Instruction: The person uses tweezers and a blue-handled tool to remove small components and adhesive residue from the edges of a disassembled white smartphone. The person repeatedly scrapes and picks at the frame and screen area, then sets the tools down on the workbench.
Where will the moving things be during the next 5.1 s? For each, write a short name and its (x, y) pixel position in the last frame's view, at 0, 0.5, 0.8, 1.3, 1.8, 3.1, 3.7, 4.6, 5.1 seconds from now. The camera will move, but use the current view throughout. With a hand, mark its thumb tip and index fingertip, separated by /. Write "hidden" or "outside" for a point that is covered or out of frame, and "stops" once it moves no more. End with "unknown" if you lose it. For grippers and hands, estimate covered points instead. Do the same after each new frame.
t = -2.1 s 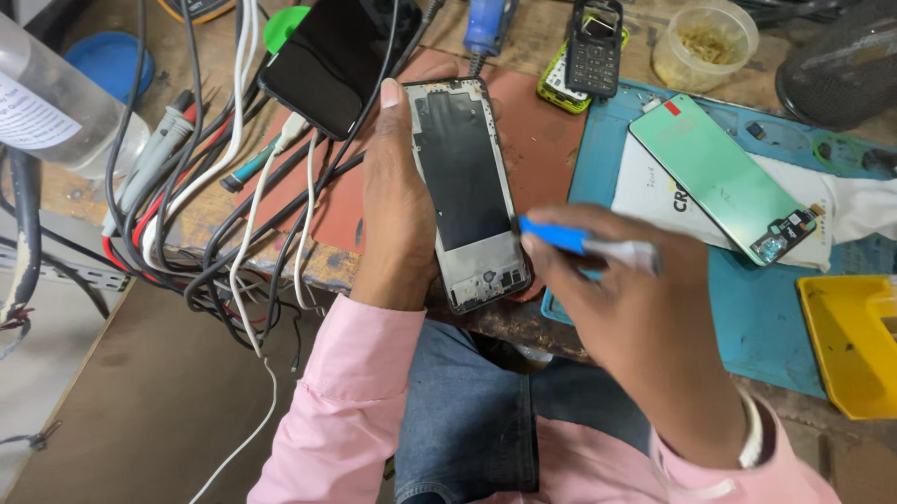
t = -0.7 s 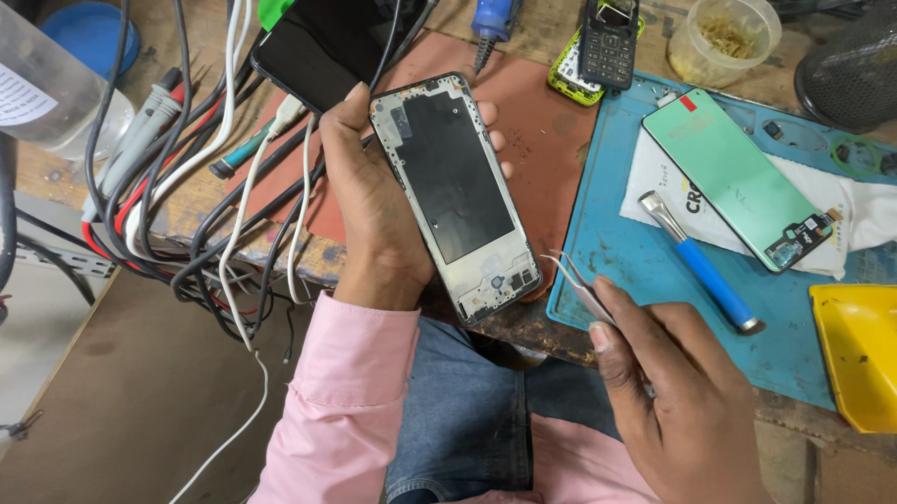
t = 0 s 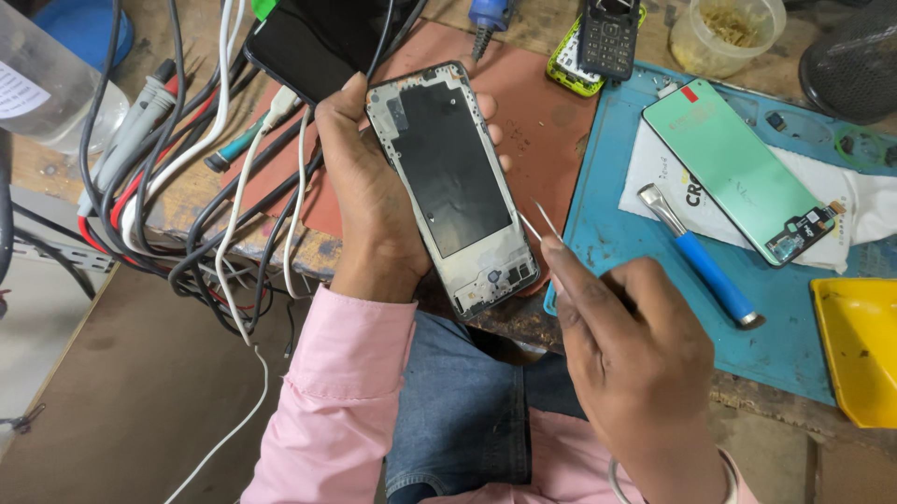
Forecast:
curved metal tweezers: (558, 252) (577, 288) (581, 303) (578, 306) (584, 316) (577, 324) (543, 264) (547, 224) (545, 228)
left hand: (351, 84)/(461, 73) (345, 83)/(455, 70) (337, 83)/(447, 79) (333, 84)/(445, 77) (326, 101)/(434, 68) (333, 107)/(443, 86) (332, 105)/(446, 82) (329, 110)/(442, 95) (332, 105)/(441, 89)
right hand: (561, 300)/(553, 255) (579, 325)/(581, 288) (575, 326)/(591, 286) (574, 336)/(582, 317) (574, 333)/(596, 294) (561, 335)/(587, 310) (527, 271)/(546, 246) (546, 249)/(558, 229) (535, 241)/(553, 220)

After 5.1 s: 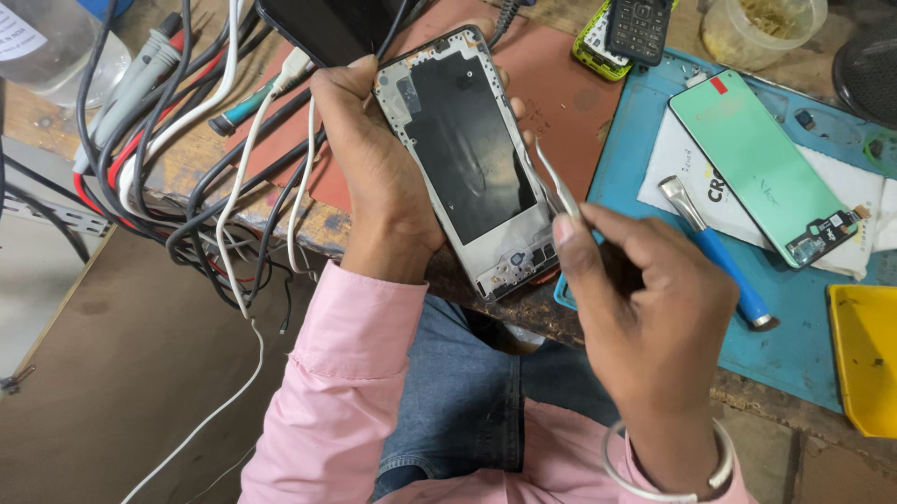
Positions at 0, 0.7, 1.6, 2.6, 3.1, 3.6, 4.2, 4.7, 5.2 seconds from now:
disassembled white smartphone frame: (468, 162) (460, 167) (465, 177) (475, 191) (474, 190) (473, 199) (481, 232) (496, 293) (534, 377)
curved metal tweezers: (572, 210) (518, 139) (531, 152) (544, 136) (554, 145) (623, 103) (750, 203) (699, 181) (647, 211)
left hand: (352, 65)/(471, 55) (351, 64)/(453, 54) (357, 76)/(445, 68) (361, 75)/(489, 54) (357, 80)/(445, 53) (361, 83)/(488, 81) (492, 28)/(548, 123) (638, 144)/(602, 247) (454, 324)/(583, 331)
right hand: (561, 223)/(580, 203) (504, 161)/(530, 145) (521, 175)/(550, 153) (525, 150)/(552, 118) (541, 158)/(566, 137) (643, 145)/(610, 144) (667, 206)/(760, 130) (615, 201)/(680, 120) (589, 243)/(629, 171)

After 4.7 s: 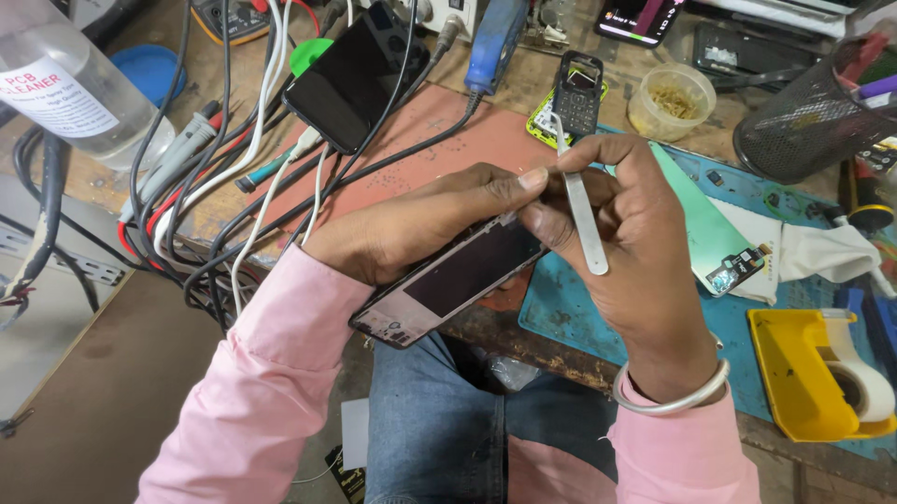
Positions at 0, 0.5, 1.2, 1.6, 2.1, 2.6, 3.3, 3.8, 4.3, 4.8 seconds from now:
disassembled white smartphone frame: (455, 276) (483, 337) (495, 294) (488, 293) (488, 298) (491, 296) (493, 298) (494, 298) (493, 299) (478, 306)
curved metal tweezers: (577, 196) (549, 216) (546, 150) (534, 152) (542, 160) (532, 166) (544, 161) (543, 163) (545, 165) (605, 161)
left hand: (535, 173)/(531, 247) (426, 299)/(525, 314) (430, 289)/(527, 266) (423, 287)/(525, 282) (423, 290)/(525, 287) (423, 292)/(528, 289) (427, 293)/(526, 289) (428, 290)/(522, 284) (428, 287)/(526, 282) (409, 273)/(512, 282)
right hand: (529, 210)/(562, 159) (515, 238)/(536, 191) (492, 163)/(494, 144) (486, 179)/(487, 160) (490, 185)/(495, 171) (484, 193)/(492, 178) (493, 187)/(505, 170) (494, 188)/(509, 172) (497, 185)/(505, 165) (553, 172)/(536, 159)

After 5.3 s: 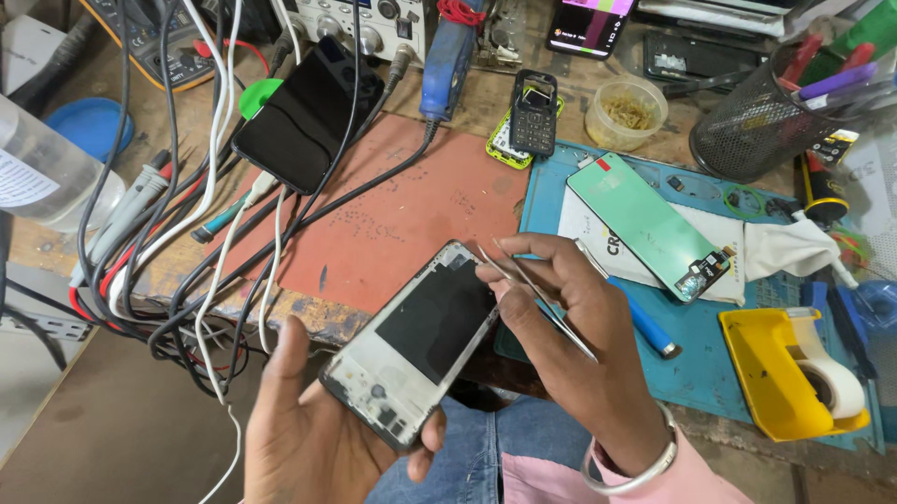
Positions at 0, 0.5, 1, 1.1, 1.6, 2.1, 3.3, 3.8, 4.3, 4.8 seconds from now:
disassembled white smartphone frame: (416, 343) (395, 299) (391, 327) (389, 326) (387, 327) (383, 319) (407, 310) (408, 316) stops
curved metal tweezers: (540, 298) (576, 274) (545, 228) (538, 230) (523, 230) (518, 232) (517, 238) (528, 239) stops
left hand: (283, 322)/(427, 327) (422, 346)/(345, 250) (443, 359)/(320, 305) (443, 356)/(318, 308) (451, 353)/(362, 282) (432, 351)/(283, 303) (450, 339)/(308, 283) (453, 348)/(381, 280) (460, 349)/(355, 277) (470, 347)/(355, 275)
right hand: (505, 283)/(504, 248) (522, 272)/(517, 240) (505, 252)/(521, 226) (504, 255)/(517, 228) (493, 259)/(507, 228) (492, 260)/(510, 228) (507, 264)/(512, 240) (511, 267)/(524, 245) (505, 265)/(517, 235) (507, 269)/(528, 245)

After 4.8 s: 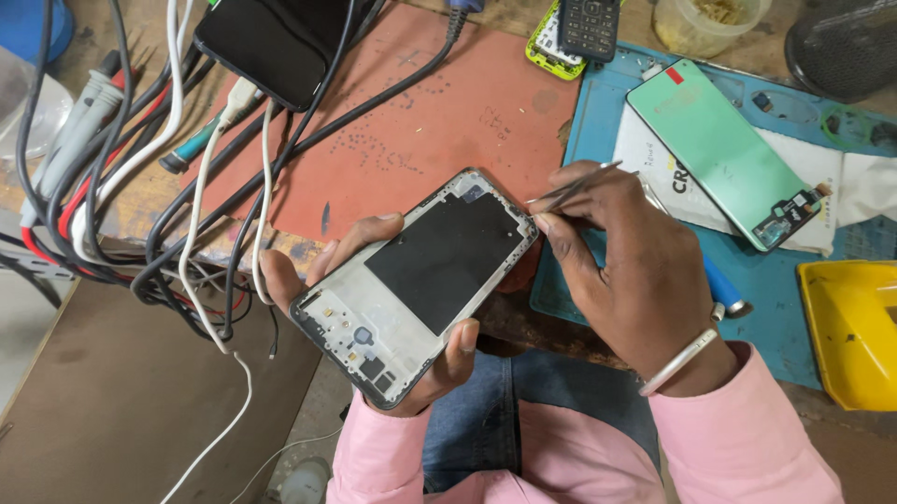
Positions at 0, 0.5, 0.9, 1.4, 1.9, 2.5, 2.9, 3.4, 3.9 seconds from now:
disassembled white smartphone frame: (415, 287) (416, 294) (416, 296) (421, 298) (419, 304) (417, 302) (408, 298) (379, 249) (378, 215)
curved metal tweezers: (573, 186) (578, 184) (585, 202) (575, 204) (566, 197) (583, 216) (600, 189) (630, 173) (593, 213)
left hand: (491, 319)/(347, 230) (488, 336)/(339, 245) (488, 327)/(311, 249) (499, 326)/(367, 237) (494, 333)/(318, 260) (486, 330)/(339, 254) (477, 332)/(295, 257) (440, 303)/(296, 217) (423, 286)/(305, 163)
right hand: (539, 221)/(569, 192) (542, 223)/(569, 193) (549, 229)/(567, 193) (542, 226)/(554, 198) (538, 228)/(552, 202) (540, 231)/(557, 198) (552, 221)/(580, 181) (564, 190)/(591, 157) (556, 204)/(558, 164)

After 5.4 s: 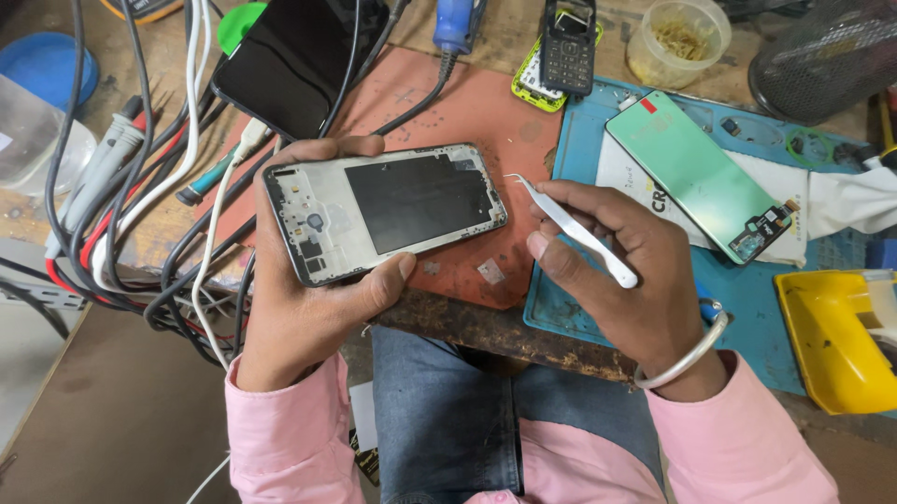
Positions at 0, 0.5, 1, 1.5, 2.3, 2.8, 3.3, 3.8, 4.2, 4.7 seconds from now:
disassembled white smartphone frame: (385, 213) (392, 216) (391, 222) (376, 224) (375, 217) (375, 216) (378, 213) (375, 214) (376, 216) (392, 281)
curved metal tweezers: (575, 230) (624, 231) (585, 184) (555, 128) (552, 126) (567, 140) (572, 144) stops
left hand: (411, 264)/(337, 166) (417, 269)/(343, 159) (413, 272)/(339, 166) (398, 270)/(324, 178) (397, 264)/(326, 177) (399, 260)/(328, 172) (401, 256)/(327, 172) (403, 259)/(327, 174) (411, 268)/(330, 176) (455, 314)/(325, 274)
right hand: (539, 243)/(546, 197) (584, 230)/(585, 202) (547, 233)/(548, 196) (527, 186)/(520, 155) (518, 180)/(526, 158) (515, 188)/(545, 160) (516, 190)/(544, 155) (520, 201)/(550, 167) (518, 193)/(550, 161) (520, 189)/(549, 164)

